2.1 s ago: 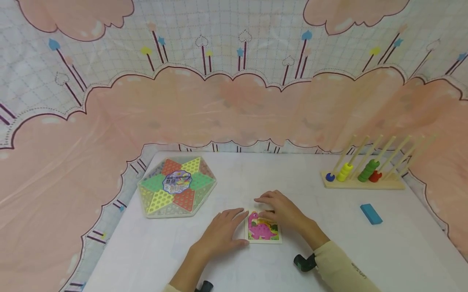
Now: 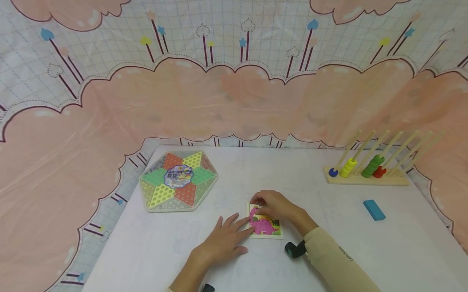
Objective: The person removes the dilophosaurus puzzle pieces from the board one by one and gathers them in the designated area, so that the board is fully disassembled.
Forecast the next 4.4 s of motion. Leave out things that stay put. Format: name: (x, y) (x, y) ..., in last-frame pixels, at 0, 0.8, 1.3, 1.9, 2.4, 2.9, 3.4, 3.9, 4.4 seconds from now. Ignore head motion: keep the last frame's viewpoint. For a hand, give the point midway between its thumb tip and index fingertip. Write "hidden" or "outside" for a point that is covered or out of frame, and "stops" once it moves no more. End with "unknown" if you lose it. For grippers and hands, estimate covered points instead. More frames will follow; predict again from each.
puzzle piece with pink dinosaur head: (254, 210) (255, 210) (263, 201) (289, 193) (293, 198) (293, 198) (293, 198) (294, 198) hidden
right hand: (248, 209) (248, 209) (256, 199) (283, 190) (287, 194) (287, 195) (288, 195) (287, 193) (271, 197)

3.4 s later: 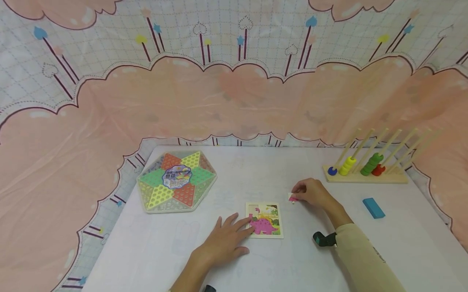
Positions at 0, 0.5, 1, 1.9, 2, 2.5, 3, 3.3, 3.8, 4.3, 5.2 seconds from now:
right hand: (287, 194) (287, 193) (271, 196) (257, 208) (257, 208) (258, 210) (256, 210) (255, 210) (256, 208) (257, 205) (257, 202)

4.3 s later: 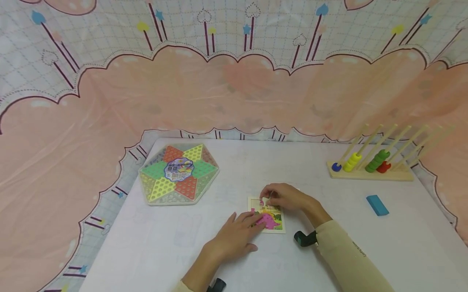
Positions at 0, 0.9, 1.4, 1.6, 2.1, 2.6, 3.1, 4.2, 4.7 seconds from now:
cream puzzle piece with pink tip: (266, 201) (267, 202) (266, 201) (266, 200) (267, 196) (270, 195) (292, 180) (312, 193) (313, 192)
right hand: (259, 201) (260, 198) (259, 200) (260, 200) (261, 195) (264, 193) (284, 183) (308, 192) (308, 191)

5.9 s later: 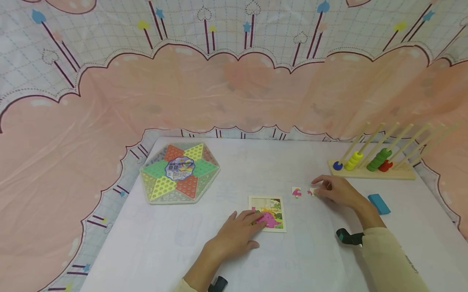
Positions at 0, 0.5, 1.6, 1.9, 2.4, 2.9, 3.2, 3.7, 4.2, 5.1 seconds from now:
puzzle piece with green foliage: (276, 202) (276, 202) (276, 203) (276, 203) (276, 203) (276, 202) (275, 203) (276, 200) (289, 193) (332, 191)
right hand: (308, 188) (285, 189) (269, 207) (269, 207) (269, 206) (270, 204) (269, 203) (270, 200) (283, 190) (327, 188)

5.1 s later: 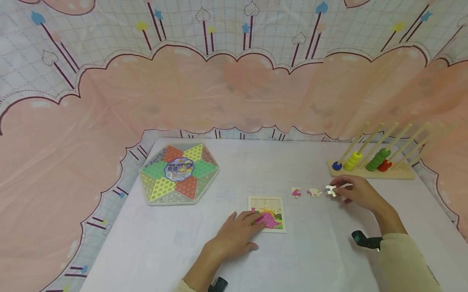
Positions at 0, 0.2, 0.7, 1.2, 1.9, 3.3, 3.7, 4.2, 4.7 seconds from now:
right hand: (326, 188) (328, 192) (328, 193) (328, 193) (328, 194) (258, 207) (252, 212) stops

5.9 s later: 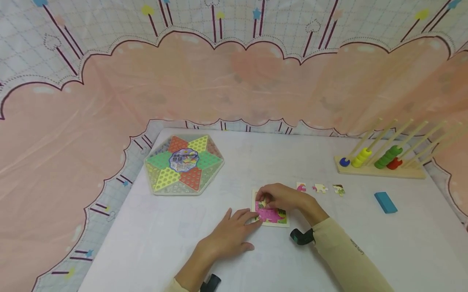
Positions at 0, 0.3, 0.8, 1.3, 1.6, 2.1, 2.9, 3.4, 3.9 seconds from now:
puzzle piece with pink dinosaur neck: (260, 204) (261, 204) (262, 202) (263, 199) (268, 195) (295, 192) (302, 202) stops
right hand: (256, 205) (257, 205) (256, 205) (257, 201) (261, 197) (290, 194) (299, 202) stops

